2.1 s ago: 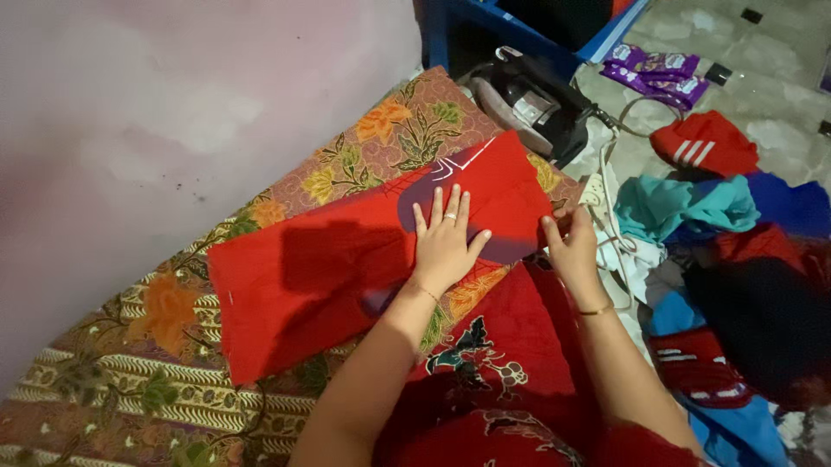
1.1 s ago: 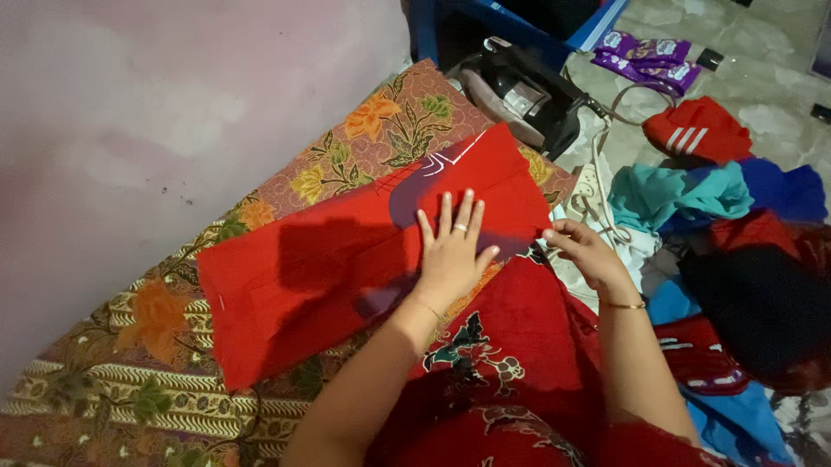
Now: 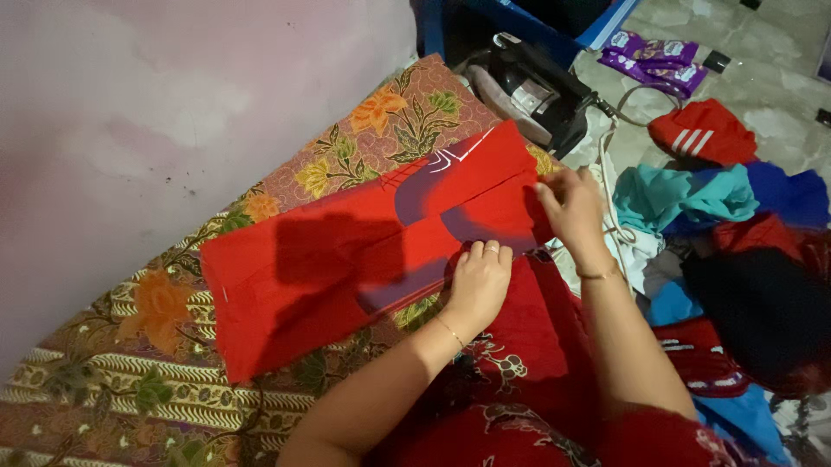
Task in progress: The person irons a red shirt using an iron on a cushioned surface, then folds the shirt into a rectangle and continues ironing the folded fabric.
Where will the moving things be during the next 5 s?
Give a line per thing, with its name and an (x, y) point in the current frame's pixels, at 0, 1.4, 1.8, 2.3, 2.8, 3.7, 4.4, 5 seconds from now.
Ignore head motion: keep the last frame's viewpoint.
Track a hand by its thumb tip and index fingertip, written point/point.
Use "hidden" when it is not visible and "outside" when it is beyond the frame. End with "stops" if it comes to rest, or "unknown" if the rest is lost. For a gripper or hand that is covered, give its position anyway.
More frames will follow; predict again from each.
black clothes iron: (528, 95) (528, 95) (528, 95) (528, 95) (533, 98) (496, 219) (478, 212) (456, 190)
left hand: (499, 267)/(500, 259) (467, 225)/(460, 197) (478, 231)/(455, 193) (440, 206)/(400, 180) (441, 210)/(404, 182) (430, 201)/(406, 178) (418, 197)/(402, 178) (402, 194)/(399, 173)
right hand: (541, 186)/(551, 183) (491, 232)/(501, 192) (498, 170)/(509, 133) (512, 165)/(529, 124) (533, 77)/(560, 80) (489, 178)/(480, 149) (479, 155)/(468, 168) (458, 137)/(456, 115)

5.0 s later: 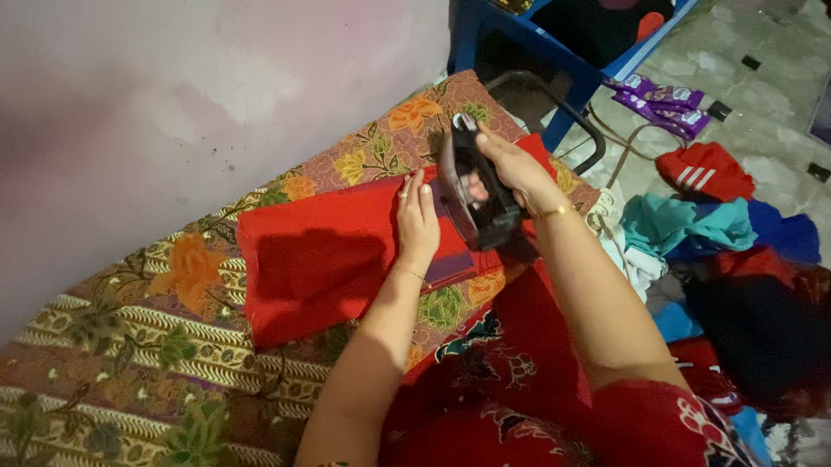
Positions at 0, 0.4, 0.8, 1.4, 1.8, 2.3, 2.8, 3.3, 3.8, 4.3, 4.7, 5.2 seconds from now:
black clothes iron: (476, 185) (488, 224) (483, 216) (516, 212) (536, 206) (536, 176) (559, 186) (541, 169) (538, 204) (503, 151) (517, 193) (493, 151)
left hand: (424, 188)/(421, 170) (419, 187)/(416, 170) (420, 186)/(416, 171) (432, 186)/(423, 168) (489, 236)/(477, 199) (487, 232)/(472, 196) (487, 231)/(471, 195) (486, 231)/(469, 196) (486, 228)/(469, 195) (469, 211)/(448, 180) (461, 198)/(441, 164) (536, 224)/(591, 185)
right hand: (482, 138)/(478, 120) (498, 180)/(495, 159) (494, 173)/(486, 157) (515, 172)/(514, 153) (540, 171)/(541, 151) (535, 131)/(541, 114) (562, 143)/(558, 128) (540, 126)/(551, 112) (535, 161)/(556, 135) (499, 109)/(516, 104) (519, 166)/(540, 147) (493, 143)/(511, 134)

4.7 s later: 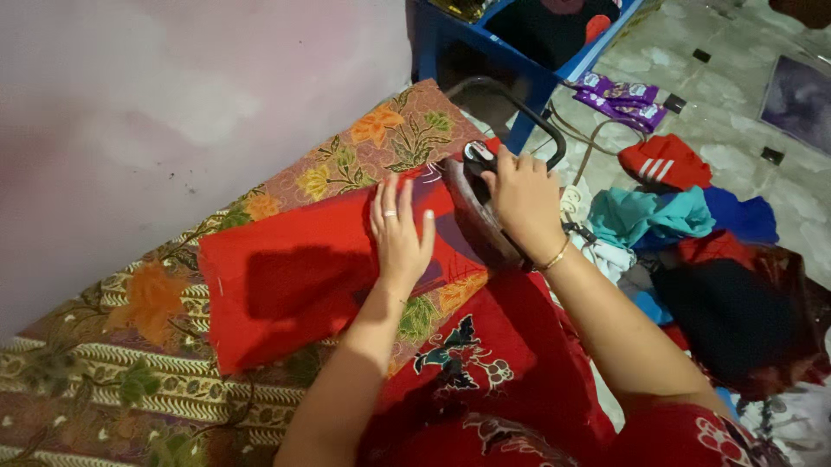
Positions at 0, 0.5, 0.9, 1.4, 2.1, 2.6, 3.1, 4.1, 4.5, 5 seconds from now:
black clothes iron: (483, 205) (454, 165) (456, 178) (468, 193) (474, 246) (440, 191) (469, 265) (443, 265) (409, 226) (444, 244)
left hand: (429, 213)/(406, 180) (504, 234)/(554, 193) (510, 241)/(551, 209) (427, 220)/(400, 180) (407, 232)/(388, 206) (406, 233)/(387, 207) (394, 221)/(383, 198) (353, 218)/(348, 210) (350, 222)/(348, 213) (361, 222)/(356, 215)
right hand: (484, 178)/(504, 158) (458, 155)/(476, 145) (465, 178)/(481, 159) (454, 151)/(461, 127) (465, 210)/(473, 184) (426, 148)/(438, 134) (469, 238)/(465, 203) (438, 228)/(437, 198) (400, 185)/(402, 160) (437, 212)/(437, 180)

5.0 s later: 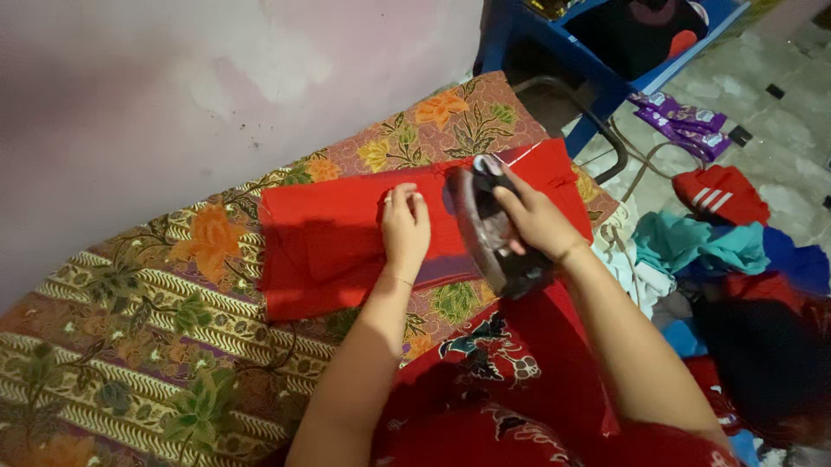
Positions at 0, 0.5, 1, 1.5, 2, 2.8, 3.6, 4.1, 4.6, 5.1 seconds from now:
black clothes iron: (497, 228) (511, 195) (540, 223) (538, 213) (484, 259) (351, 241) (317, 254) (329, 292) (286, 255) (320, 312)
left hand: (416, 196)/(412, 189) (470, 232)/(459, 198) (468, 233)/(457, 201) (475, 231)/(465, 200) (294, 196)/(289, 188) (245, 208)/(243, 220) (219, 216)/(224, 210) (203, 218)/(214, 213) (179, 219)/(191, 214) (166, 227)/(184, 220)
right hand: (497, 195)/(500, 166) (510, 154)/(513, 135) (542, 188)/(543, 166) (544, 176)/(546, 157) (490, 221)/(485, 186) (330, 202)/(328, 177) (295, 220)/(298, 189) (315, 263)/(314, 224) (263, 220)/(267, 188) (301, 289)/(295, 246)

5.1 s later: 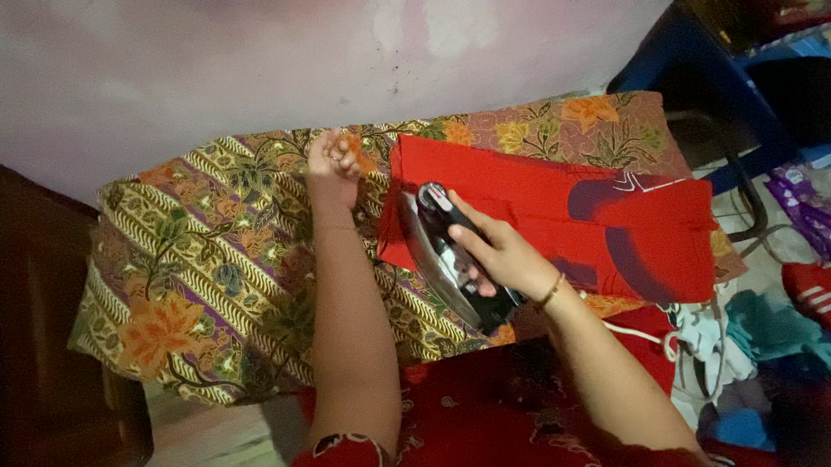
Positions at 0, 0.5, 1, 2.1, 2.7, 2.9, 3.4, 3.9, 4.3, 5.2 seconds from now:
black clothes iron: (457, 261) (444, 248) (447, 238) (462, 202) (499, 247) (483, 216) (524, 269) (535, 211) (540, 216) (565, 204)
left hand: (321, 134)/(337, 134) (321, 133)/(334, 133) (321, 132)/(333, 135) (360, 126)/(367, 132) (410, 152)/(399, 146) (413, 154)/(398, 143) (422, 155)/(401, 140) (468, 183)/(451, 152) (470, 183)/(451, 150) (491, 198)/(471, 166)
right hand: (454, 233)/(450, 192) (444, 221)/(441, 181) (443, 209)/(445, 168) (466, 168)/(485, 131) (507, 221)/(528, 181) (489, 185)/(511, 147) (532, 249)/(553, 204) (547, 177)/(568, 146) (551, 183)/(574, 149) (573, 165)/(594, 129)

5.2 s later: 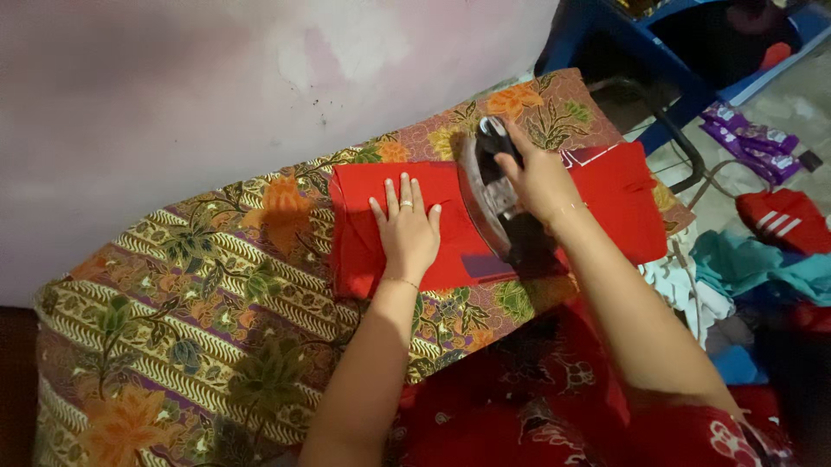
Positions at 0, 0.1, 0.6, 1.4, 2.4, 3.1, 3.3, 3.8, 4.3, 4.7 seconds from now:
black clothes iron: (504, 197) (511, 219) (507, 215) (509, 234) (521, 261) (509, 191) (544, 225) (555, 201) (585, 227) (602, 217)
left hand: (436, 207)/(411, 179) (437, 205)/(410, 179) (439, 206)/(411, 178) (438, 205)/(409, 178) (439, 208)/(409, 180) (437, 209)/(406, 180) (442, 204)/(409, 177) (482, 197)/(458, 168) stops
right hand: (500, 159)/(512, 120) (515, 188)/(526, 147) (505, 187)/(516, 147) (506, 206)/(512, 161) (534, 234)/(528, 201) (512, 150)/(512, 128) (550, 188)/(549, 160) (562, 163)/(559, 139) (595, 196)/(593, 170) (613, 181)/(609, 160)

